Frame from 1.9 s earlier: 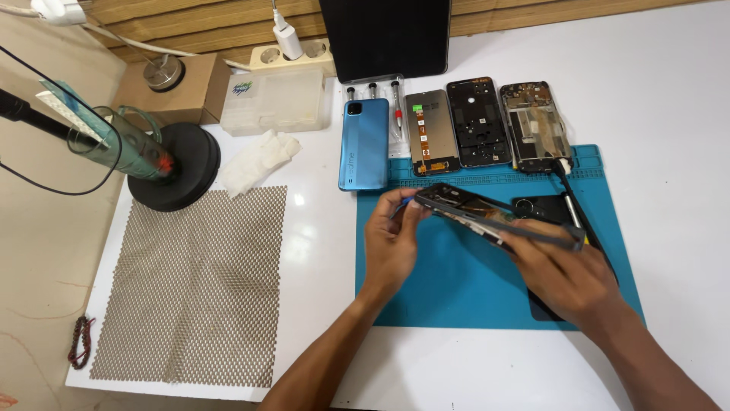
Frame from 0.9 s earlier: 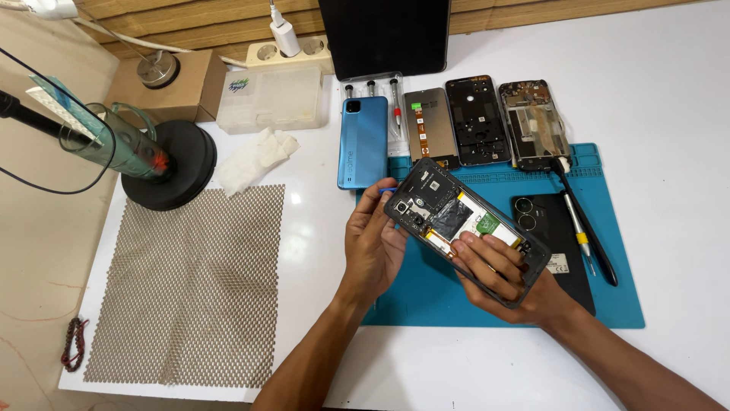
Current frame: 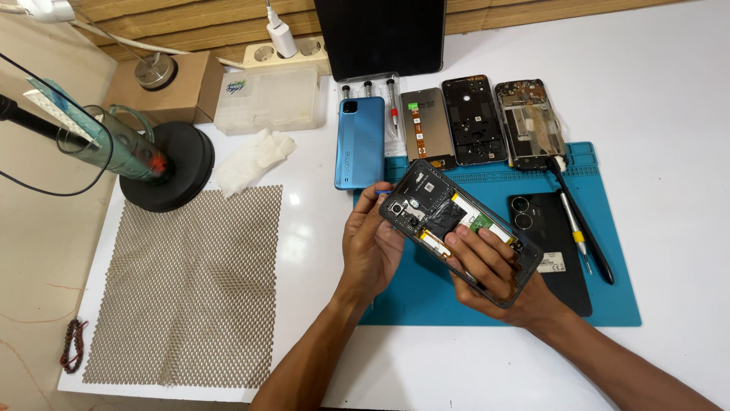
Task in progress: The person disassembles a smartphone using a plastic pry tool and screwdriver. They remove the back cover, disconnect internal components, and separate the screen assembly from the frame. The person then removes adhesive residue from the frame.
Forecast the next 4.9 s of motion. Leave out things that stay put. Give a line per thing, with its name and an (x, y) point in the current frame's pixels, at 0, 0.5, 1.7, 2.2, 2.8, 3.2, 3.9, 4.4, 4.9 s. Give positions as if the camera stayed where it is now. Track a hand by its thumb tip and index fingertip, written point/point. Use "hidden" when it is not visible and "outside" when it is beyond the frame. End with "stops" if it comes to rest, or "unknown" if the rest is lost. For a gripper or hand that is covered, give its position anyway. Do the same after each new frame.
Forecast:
opened smartphone body with screen and circuit board: (460, 232) (465, 222) (444, 247) (456, 249) (459, 252) (441, 258) (441, 258) (441, 258) (426, 257)
black plastic phone midframe: (462, 232) (466, 222) (446, 246) (457, 249) (461, 252) (442, 258) (442, 258) (442, 258) (427, 257)
blue plastic pry pick: (384, 192) (394, 232) (425, 207) (459, 212) (409, 218) (367, 223) stops
silver screwdriver with orange band: (386, 276) (386, 276) (386, 276) (386, 276) (386, 276) (386, 276) (379, 262) (422, 211) (466, 220)
white phone battery with yellow edges: (470, 233) (473, 221) (432, 258) (441, 255) (445, 253) (427, 260) (427, 260) (427, 260) (391, 252)
left hand: (384, 199)/(389, 186) (382, 209)/(397, 226) (441, 240)/(432, 212) (454, 252)/(453, 219) (413, 215)/(402, 210) (380, 222)/(360, 203) (372, 274)/(369, 265) (438, 219)/(428, 187) (469, 236)/(465, 190)
right hand: (453, 268)/(457, 275) (461, 259)/(462, 256) (545, 201)/(543, 198) (496, 282)/(495, 190) (490, 292)/(485, 203) (487, 295)/(482, 211) (485, 291)/(490, 185) (468, 301)/(465, 197) (468, 301)/(475, 204)

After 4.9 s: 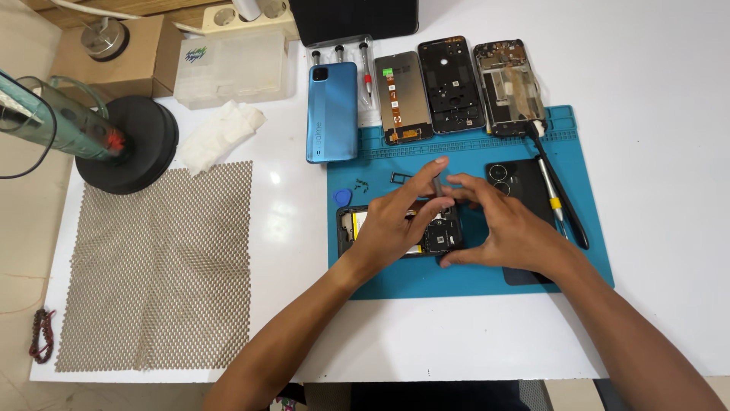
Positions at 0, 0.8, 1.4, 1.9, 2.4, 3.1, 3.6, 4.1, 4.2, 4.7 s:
silver screwdriver with orange band: (438, 188) (451, 195) (445, 195) (447, 197) (445, 196) (414, 174) (322, 206) (325, 218) (329, 222) (324, 194)
white phone battery with yellow edges: (365, 226) (363, 223) (387, 236) stops
left hand: (446, 207)/(441, 159) (454, 219)/(460, 177) (454, 209)/(459, 177) (453, 210)/(455, 177) (450, 207)/(452, 178) (432, 195)/(409, 138) (328, 226)/(327, 167) (328, 236)/(327, 181) (328, 236)/(326, 181) (391, 274)/(382, 193)
right hand: (447, 273)/(453, 175) (449, 274)/(461, 173) (452, 216)/(462, 175) (444, 226)/(455, 176) (453, 214)/(454, 170) (446, 264)/(445, 180) (443, 278)/(436, 191) (445, 273)/(432, 183) (444, 272)/(434, 185) (444, 272)/(432, 179)

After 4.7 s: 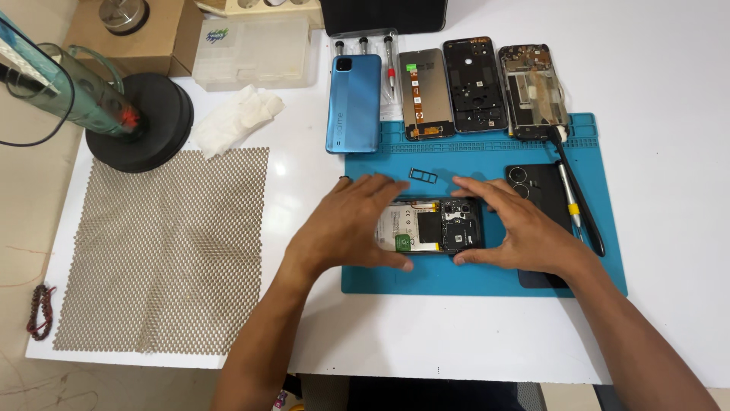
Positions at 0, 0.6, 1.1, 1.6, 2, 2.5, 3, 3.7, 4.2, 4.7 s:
black plastic phone midframe: (422, 226) (420, 229) (419, 229) (417, 231) (416, 231) (407, 222) (398, 215) (390, 192) (463, 174) (493, 175)
left hand: (407, 268)/(403, 185) (398, 262)/(409, 199) (400, 262)/(414, 198) (398, 266)/(408, 200) (395, 268)/(407, 203) (382, 264)/(385, 191) (370, 250)/(370, 190) (360, 231)/(373, 175) (448, 230)/(431, 154) (441, 206)/(445, 181)
right hand: (460, 269)/(452, 175) (437, 278)/(438, 201) (440, 276)/(445, 201) (443, 282)/(443, 202) (449, 276)/(445, 195) (476, 221)/(458, 183) (442, 251)/(446, 248) (435, 252)/(426, 239) (491, 209)/(494, 181) (522, 167)/(505, 165)

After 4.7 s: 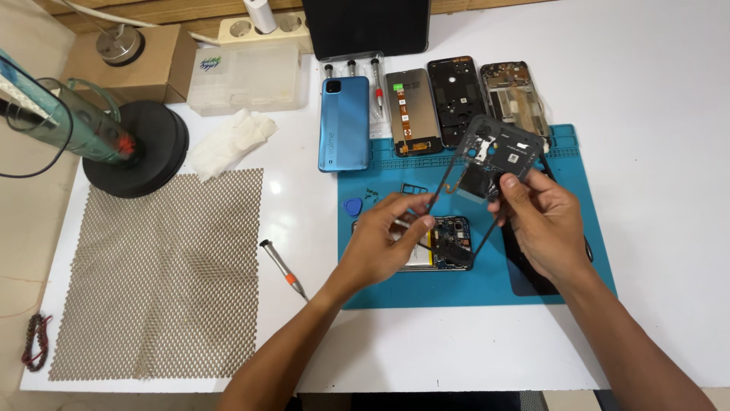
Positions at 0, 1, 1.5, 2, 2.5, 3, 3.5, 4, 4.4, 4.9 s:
opened smartphone body with screen and circuit board: (415, 243) (415, 243) (415, 243) (415, 243) (415, 243) (415, 244) (415, 246) (416, 255) (417, 265) (417, 265)
black plastic phone midframe: (479, 188) (519, 160) (520, 180) (522, 220) (529, 224) stops
white phone battery with yellow edges: (413, 248) (413, 248) (413, 248) (413, 248) (413, 248) (402, 242) (402, 243) (417, 196) (450, 195) (473, 192)
left hand: (431, 220)/(435, 196) (446, 239)/(446, 217) (445, 238)/(445, 220) (434, 227)/(431, 209) (401, 265)/(398, 211) (388, 282)/(389, 223) (396, 250)/(404, 226) (398, 192)/(398, 187) (437, 194)/(419, 174) (456, 200)/(437, 178)
right hand: (507, 180)/(491, 178) (551, 161)/(551, 154) (537, 187)/(547, 186) (532, 219)/(553, 224) (471, 255)/(479, 222) (451, 287)/(449, 212) (451, 286)/(449, 213) (455, 298)/(454, 227) (476, 234)/(484, 234) (476, 231)/(481, 220)

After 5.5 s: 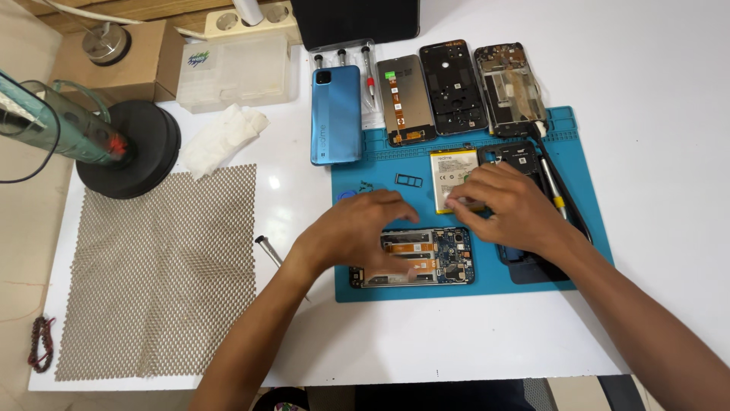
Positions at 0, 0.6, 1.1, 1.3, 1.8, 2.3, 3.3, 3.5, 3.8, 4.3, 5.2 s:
opened smartphone body with screen and circuit board: (412, 257) (420, 238) (430, 202) (426, 202) (348, 171) (326, 174) (382, 165) (396, 193) (415, 213) stops
blue plastic pry pick: (346, 196) (346, 196) (346, 196) (346, 196) hidden hidden (429, 198) (441, 167) (438, 177) stops
left hand: (410, 275)/(410, 224) (417, 278)/(405, 220) (418, 219)/(418, 190) (417, 216)/(415, 194) (337, 177)/(347, 158) (305, 188)/(316, 159) (369, 174)/(376, 138) (380, 201)/(385, 160) (404, 219)/(411, 178) stops
right hand: (454, 209)/(455, 203) (460, 191)/(457, 181) (464, 191)/(455, 174) (461, 193)/(454, 170) (477, 172)/(469, 170) (431, 228)/(425, 217) (434, 209)/(433, 185) (455, 173)/(449, 151) (446, 186)/(446, 162) (450, 188)/(449, 168) (448, 188)/(446, 171)

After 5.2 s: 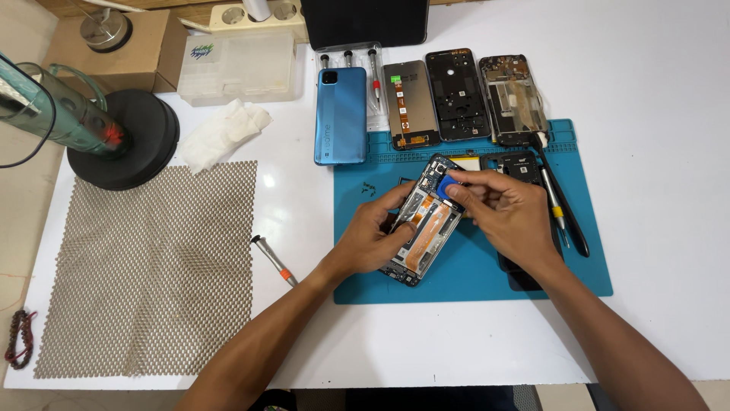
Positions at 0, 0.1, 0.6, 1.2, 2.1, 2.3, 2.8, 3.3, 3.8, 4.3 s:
opened smartphone body with screen and circuit board: (423, 220) (423, 220) (427, 218) (449, 215) (426, 191) (419, 182) (415, 182) (408, 184) stops
blue plastic pry pick: (447, 187) (448, 187) (492, 160) (513, 172) (514, 180) stops
left hand: (412, 227)/(421, 183) (413, 227)/(422, 183) (412, 226)/(419, 184) (439, 228)/(433, 180) (412, 206)/(407, 164) (405, 203)/(393, 159) (417, 219)/(389, 157) (420, 224)/(378, 154) stops
right hand: (453, 194)/(451, 177) (452, 193)/(449, 175) (502, 160)/(499, 148) (513, 166)/(518, 162) (444, 214)/(451, 204) (420, 243)/(435, 206) (421, 247)/(427, 210) (425, 247)/(421, 212) (433, 244)/(422, 211) (436, 242)/(423, 211)

